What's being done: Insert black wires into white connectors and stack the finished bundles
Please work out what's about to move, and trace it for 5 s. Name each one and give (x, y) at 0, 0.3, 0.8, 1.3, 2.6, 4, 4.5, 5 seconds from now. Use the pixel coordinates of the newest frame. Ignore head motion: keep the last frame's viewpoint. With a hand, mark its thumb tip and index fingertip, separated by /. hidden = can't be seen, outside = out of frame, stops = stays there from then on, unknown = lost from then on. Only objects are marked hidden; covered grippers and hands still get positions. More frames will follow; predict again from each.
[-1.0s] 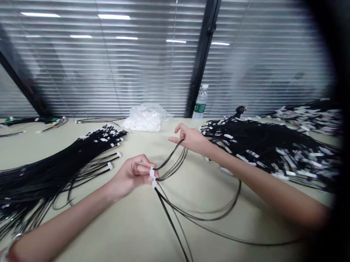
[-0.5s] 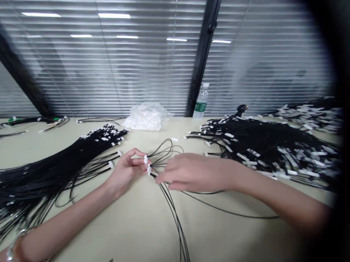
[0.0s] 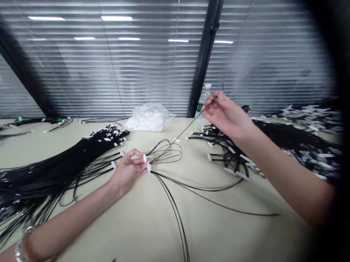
black wire bundle with white connectors: (153, 164) (155, 165) (155, 172) (154, 173) (155, 172) (154, 170) (156, 170) (153, 160)
left hand: (148, 163)/(144, 157) (151, 164)/(146, 157) (152, 163)/(151, 157) (152, 165)/(152, 158) (151, 162)/(151, 156) (151, 174)/(151, 174) (153, 176)/(155, 170) (149, 159)/(149, 153)
right hand: (219, 92)/(216, 94) (185, 126)/(181, 122) (166, 153)/(164, 153) (164, 157)/(163, 157) (162, 163)/(156, 151) (169, 185)/(161, 186) (170, 185)/(161, 186) (158, 172)/(154, 165)

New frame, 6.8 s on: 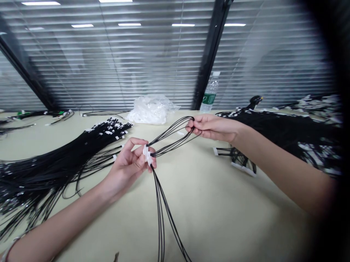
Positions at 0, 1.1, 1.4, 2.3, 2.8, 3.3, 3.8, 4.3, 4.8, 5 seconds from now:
left hand: (150, 156)/(147, 145) (143, 151)/(139, 142) (144, 151)/(142, 142) (149, 157)/(146, 149) (147, 159)/(143, 149) (149, 163)/(144, 154) (148, 159)/(143, 150) (146, 152)/(142, 146) (153, 161)/(150, 154) (154, 163)/(149, 155)
right hand: (192, 124)/(187, 126) (190, 135)/(182, 124) (192, 124)/(184, 117) (189, 115)/(183, 114) (166, 179)/(174, 186) (170, 179)/(175, 186) (169, 163)/(164, 163) (270, 70)/(247, 54) (206, 133)/(203, 119) (175, 167)/(171, 171)

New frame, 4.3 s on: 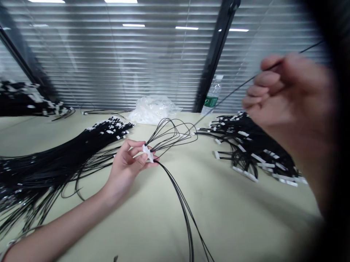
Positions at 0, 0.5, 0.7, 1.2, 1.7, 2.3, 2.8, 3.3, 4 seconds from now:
black wire bundle with white connectors: (155, 152) (162, 161) (162, 162) (161, 163) (162, 163) (162, 164) (163, 167) (162, 165) (158, 156)
left hand: (149, 153)/(145, 147) (156, 163)/(153, 155) (157, 165)/(152, 156) (156, 166)/(152, 156) (157, 166)/(152, 157) (156, 167)/(152, 157) (158, 170)/(156, 160) (158, 166)/(154, 158) (154, 158)/(149, 150)
right hand: (281, 74)/(258, 58) (215, 137)/(213, 122) (180, 169)/(176, 173) (181, 165)/(181, 170) (182, 164)/(180, 170) (180, 166)/(181, 171) (181, 174)/(174, 176) (172, 169)/(172, 168) (191, 134)/(193, 122)

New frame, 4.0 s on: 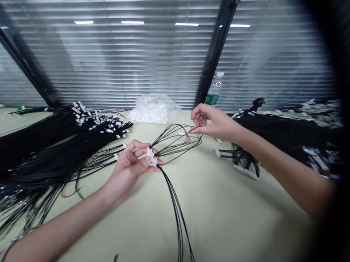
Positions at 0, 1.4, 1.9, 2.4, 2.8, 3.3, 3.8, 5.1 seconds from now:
black wire bundle with white connectors: (158, 154) (156, 154) (154, 152) (158, 157) (159, 162) (159, 163) (160, 163) (160, 169)
left hand: (153, 157)/(149, 149) (152, 157)/(147, 148) (150, 154)/(144, 146) (153, 160)/(148, 152) (155, 165)/(150, 155) (154, 165)/(150, 156) (154, 165)/(150, 155) (160, 169)/(154, 163)
right hand: (191, 132)/(194, 120) (176, 164)/(168, 163) unknown

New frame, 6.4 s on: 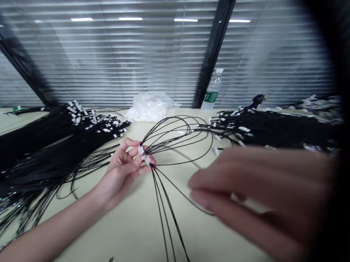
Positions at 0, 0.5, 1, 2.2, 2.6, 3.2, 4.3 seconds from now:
black wire bundle with white connectors: (152, 154) (151, 155) (150, 153) (141, 142) (140, 143) (151, 157) (155, 162)
left hand: (144, 157)/(140, 148) (145, 157)/(139, 149) (145, 157)/(136, 149) (134, 146)/(127, 139) (136, 146)/(130, 139) (148, 159)/(141, 151) (152, 163)/(147, 155)
right hand: (202, 181)/(193, 187) (169, 184)/(177, 193) (169, 189)/(177, 189) unknown

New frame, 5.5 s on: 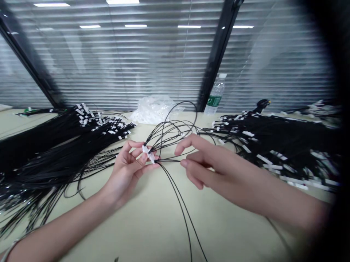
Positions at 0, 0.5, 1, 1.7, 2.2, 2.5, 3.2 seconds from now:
black wire bundle with white connectors: (155, 152) (152, 149) (161, 159) (162, 163) stops
left hand: (148, 155)/(144, 147) (146, 152)/(142, 144) (155, 160)/(150, 154) (157, 164)/(152, 157) stops

